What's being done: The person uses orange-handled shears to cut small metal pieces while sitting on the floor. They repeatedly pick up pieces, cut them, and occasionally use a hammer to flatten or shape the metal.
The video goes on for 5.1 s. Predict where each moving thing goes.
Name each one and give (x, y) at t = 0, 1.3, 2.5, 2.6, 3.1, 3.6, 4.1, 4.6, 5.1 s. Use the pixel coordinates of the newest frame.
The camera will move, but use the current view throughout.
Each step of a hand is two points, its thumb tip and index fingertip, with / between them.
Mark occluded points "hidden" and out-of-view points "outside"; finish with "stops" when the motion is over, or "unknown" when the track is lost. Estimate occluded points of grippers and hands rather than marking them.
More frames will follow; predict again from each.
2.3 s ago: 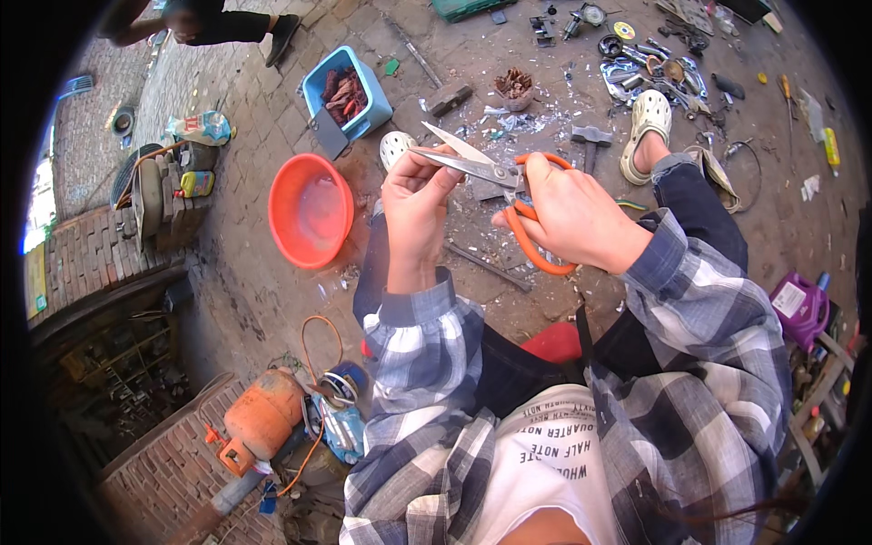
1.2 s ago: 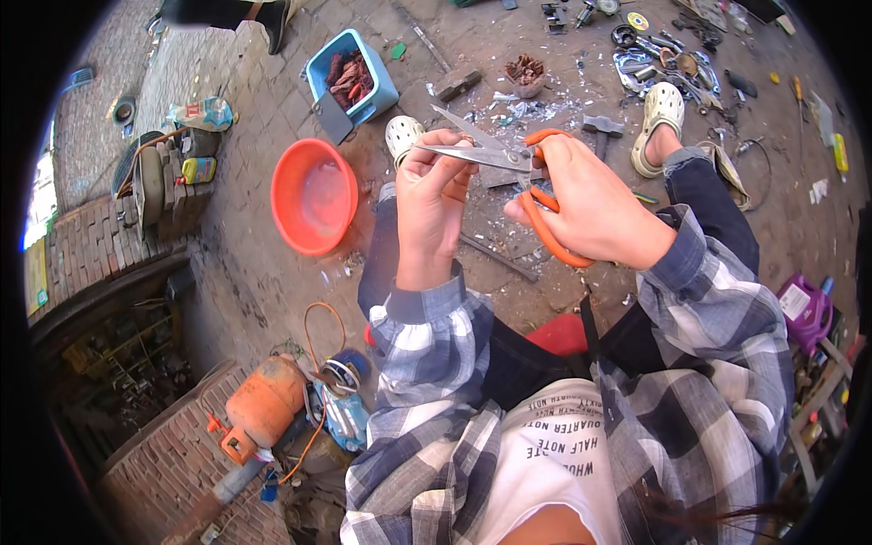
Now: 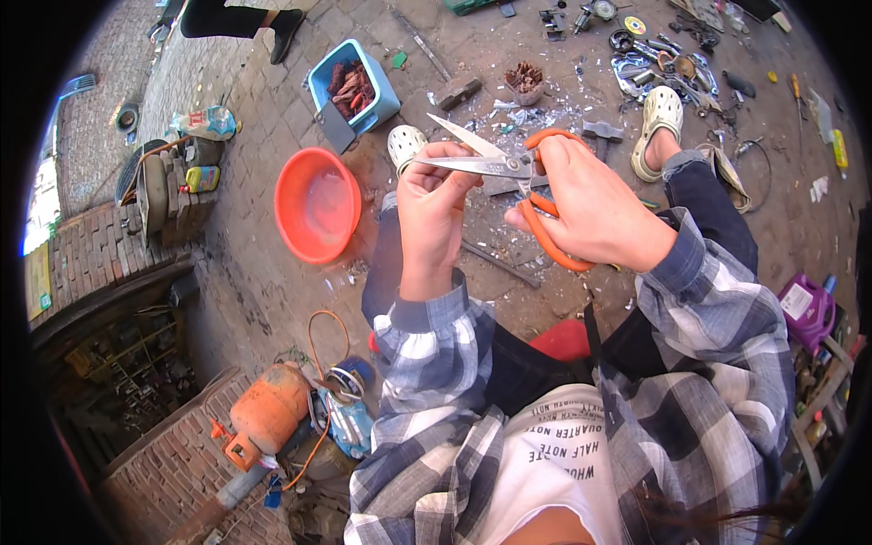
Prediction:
orange-handled shears: (518, 166) (516, 188) (571, 93) (574, 90) (561, 100) (573, 92) (569, 86) (501, 147) (502, 153)
small copper and metal piece: (471, 158) (473, 164) (500, 157) (497, 159) (511, 163) (512, 149) (495, 145) (457, 143) (456, 145)
left hand: (470, 168)/(463, 155) (472, 170)/(457, 159) (495, 167)/(476, 147) (494, 169)/(476, 143) (502, 175)/(497, 149) (500, 165)/(498, 137) (487, 161)/(482, 136) (452, 153)/(442, 143) (451, 160)/(443, 143)
right hand: (520, 217)/(543, 155) (507, 217)/(542, 199) (516, 161)/(534, 151) (516, 167)/(533, 151) (529, 167)/(538, 154) (530, 140)/(540, 137) (517, 151)/(537, 128) (504, 193)/(529, 130) (501, 203)/(526, 136)

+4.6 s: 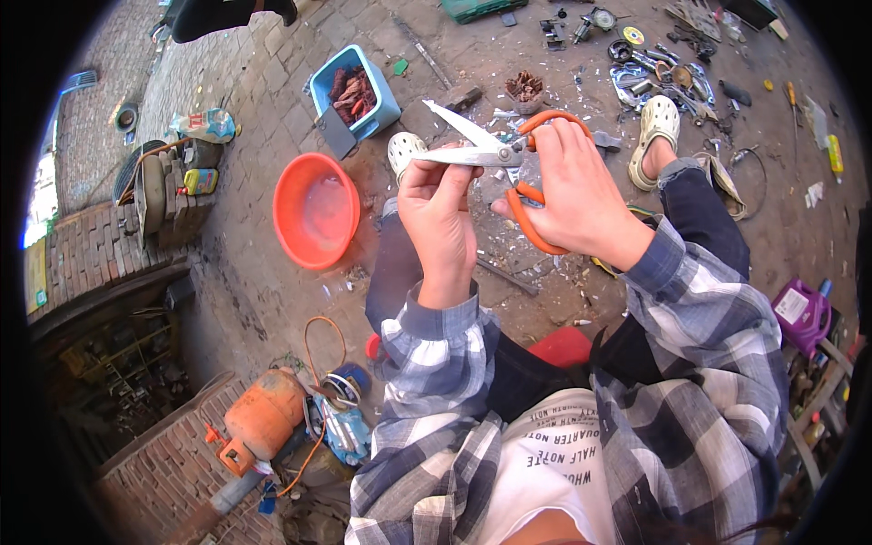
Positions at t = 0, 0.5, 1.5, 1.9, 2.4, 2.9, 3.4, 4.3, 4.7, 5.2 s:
orange-handled shears: (507, 155) (508, 161) (500, 172) (501, 175) (494, 167) (501, 148) (543, 100) (502, 154) (503, 162) (506, 172)
small copper and metal piece: (465, 150) (463, 152) (457, 150) (455, 146) (452, 146) (447, 141) (491, 149) (453, 141) (452, 149) (455, 156)
left hand: (460, 160)/(450, 150) (458, 166)/(451, 150) (451, 162)/(445, 156) (452, 157)/(444, 153) (450, 159)/(436, 154) (443, 153)/(434, 145) (482, 162)/(477, 153) (447, 155)/(442, 144) (450, 158)/(441, 147) (453, 162)/(443, 149)
right hand: (509, 200)/(535, 139) (506, 209)/(532, 144) (493, 208)/(522, 169) (490, 205)/(521, 168) (487, 203)/(518, 165) (489, 180)/(518, 148) (510, 143)/(513, 162) (497, 198)/(529, 139) (499, 206)/(529, 146) (501, 212)/(531, 159)

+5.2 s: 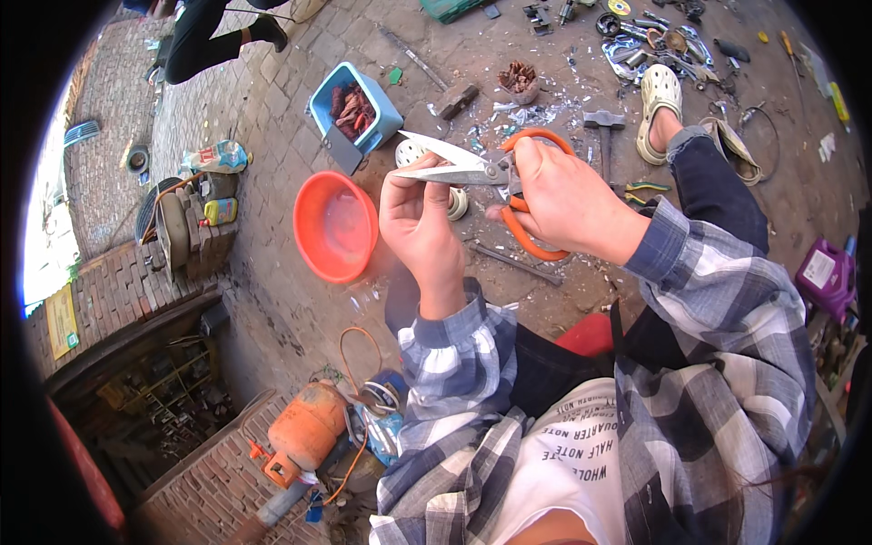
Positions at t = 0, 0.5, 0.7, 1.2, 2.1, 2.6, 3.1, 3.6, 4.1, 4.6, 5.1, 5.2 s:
orange-handled shears: (496, 173) (494, 167) (493, 167) (489, 161) (484, 179) (484, 188) (484, 181) (481, 164) (491, 156) (510, 108) (523, 87) (526, 83)
small copper and metal piece: (440, 166) (439, 161) (438, 161) (433, 153) (434, 153) (436, 171) (436, 166) (424, 157) (439, 144) (468, 140) (491, 144) (491, 143)
left hand: (439, 173)/(428, 161) (438, 167)/(427, 160) (439, 168)/(427, 163) (433, 168)/(424, 156) (438, 168)/(425, 165) (441, 181)/(427, 182) (436, 180)/(427, 178) (428, 170)/(410, 161) (438, 160)/(426, 152) (461, 158)/(454, 139) (484, 159)/(476, 141) (485, 159)/(476, 138)
right hand: (497, 214)/(520, 156) (495, 207)/(520, 150) (495, 205)/(520, 151) (489, 201)/(516, 143) (476, 210)/(500, 162) (481, 238)/(513, 192) (501, 219)/(515, 178) (481, 193)/(509, 144) (484, 190)/(513, 145) (492, 145)/(510, 139) (501, 133)/(511, 143) (503, 129)/(513, 141)

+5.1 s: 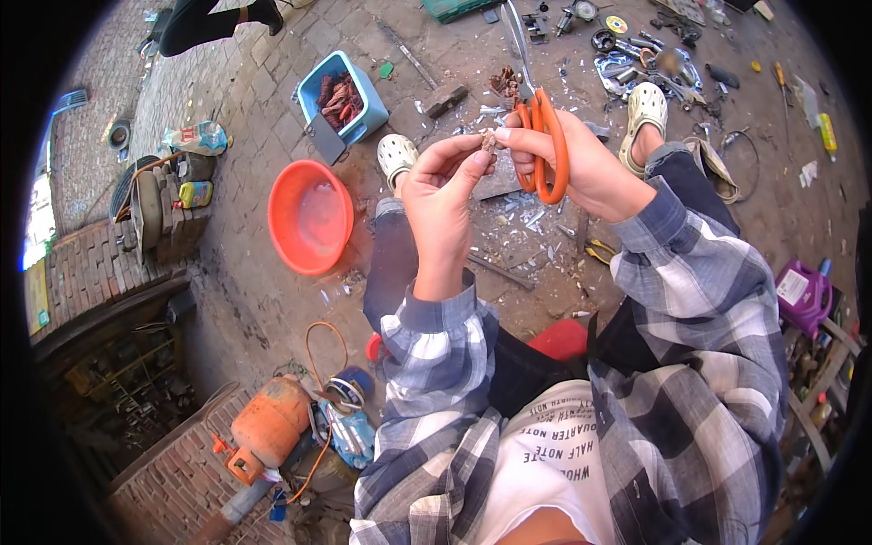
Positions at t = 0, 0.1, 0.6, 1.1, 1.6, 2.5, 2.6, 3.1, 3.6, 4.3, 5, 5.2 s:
orange-handled shears: (527, 90) (531, 86) (528, 93) (528, 96) (536, 89) (531, 92) (532, 92) (536, 105) (536, 91) (531, 108) (518, 113) (522, 115)
left hand: (481, 156)/(474, 138) (482, 155)/(475, 135) (481, 161)/(473, 145) (491, 161)/(484, 131) (488, 157)/(478, 131) (489, 162)/(481, 139) (490, 164)/(482, 140) (493, 168)/(487, 145) (484, 159)/(479, 134) (485, 161)/(484, 140) (480, 155)/(471, 132) (476, 154)/(454, 131)
right hand: (502, 131)/(510, 142) (504, 127)/(512, 141) (499, 147)/(510, 142) (503, 148)/(512, 149) (504, 145)/(516, 136) (504, 153)/(512, 134) (505, 153)/(510, 134) (507, 159)/(514, 136) (505, 151)/(513, 132) (501, 154)/(516, 125) (504, 147)/(515, 124) (504, 148)/(513, 121)

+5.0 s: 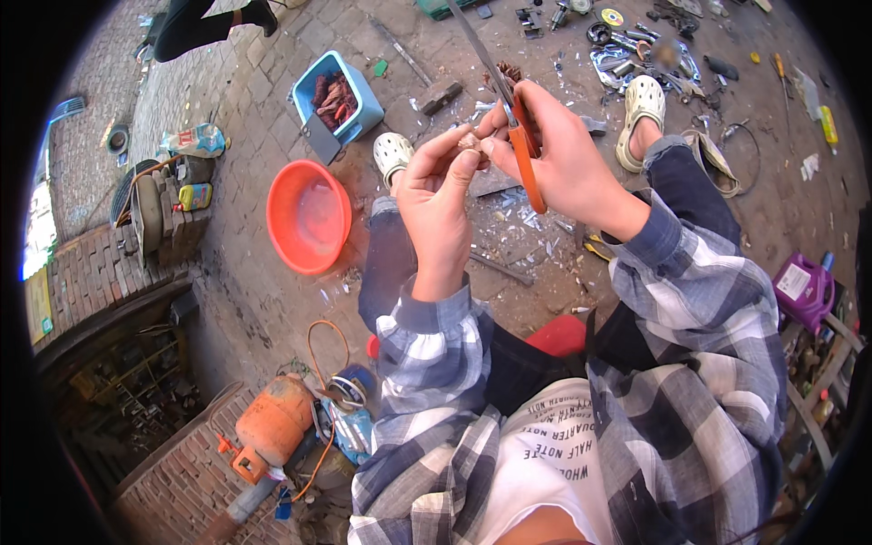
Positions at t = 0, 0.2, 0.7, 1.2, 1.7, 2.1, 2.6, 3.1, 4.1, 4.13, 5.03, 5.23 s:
orange-handled shears: (510, 109) (514, 112) (525, 89) (537, 78) (544, 73) (543, 77) (537, 82) (524, 107) (506, 120) (507, 119) (484, 129) (497, 124)
small copper and metal piece: (470, 143) (464, 139) (478, 144) (486, 145) (488, 142) (485, 141) (473, 141) (476, 143) (471, 151) (472, 150) (476, 154) (461, 152)
left hand: (471, 153)/(463, 130) (468, 152)/(445, 129) (477, 156)/(465, 134) (485, 163)/(468, 141) (480, 155)/(481, 142) (475, 156)/(483, 145) (467, 149)/(468, 133) (469, 153)/(469, 136) (474, 156)/(465, 143) (474, 156)/(465, 143) (474, 159)/(468, 150) (462, 158)/(462, 150)

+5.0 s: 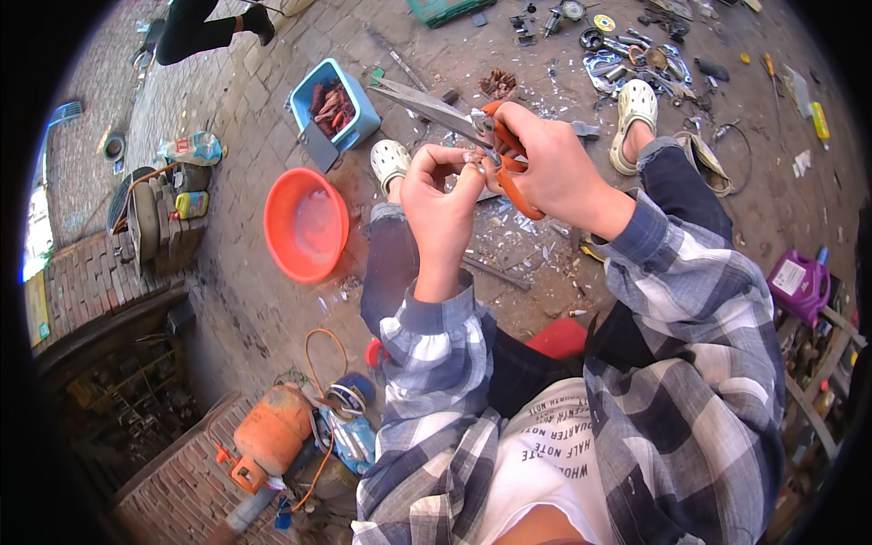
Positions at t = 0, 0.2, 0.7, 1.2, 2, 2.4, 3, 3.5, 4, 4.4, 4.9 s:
orange-handled shears: (482, 134) (495, 129) (533, 95) (555, 89) (541, 87) (536, 117) (548, 67) (539, 126) (548, 123) (541, 122) (510, 135)
small copper and metal piece: (474, 158) (460, 157) (478, 158) (485, 136) (493, 131) (505, 135) (513, 132) (513, 141) (515, 152) (508, 142) (506, 148)
left hand: (472, 163)/(466, 155) (461, 162)/(461, 155) (466, 159)/(464, 153) (484, 162)/(476, 139) (489, 144)/(481, 134) (497, 149)/(487, 136) (504, 148)/(496, 135) (504, 156)/(496, 140) (508, 169)/(500, 156) (503, 157)/(489, 147) (504, 159)/(495, 144)
right hand: (488, 162)/(489, 120) (486, 157)/(493, 124) (495, 151)/(498, 150) (509, 141)/(519, 127) (506, 135)/(517, 116) (509, 146)/(511, 121) (517, 136)/(519, 112) (524, 146)/(523, 118) (526, 156)/(517, 127) (519, 146)/(521, 113) (529, 156)/(508, 114)

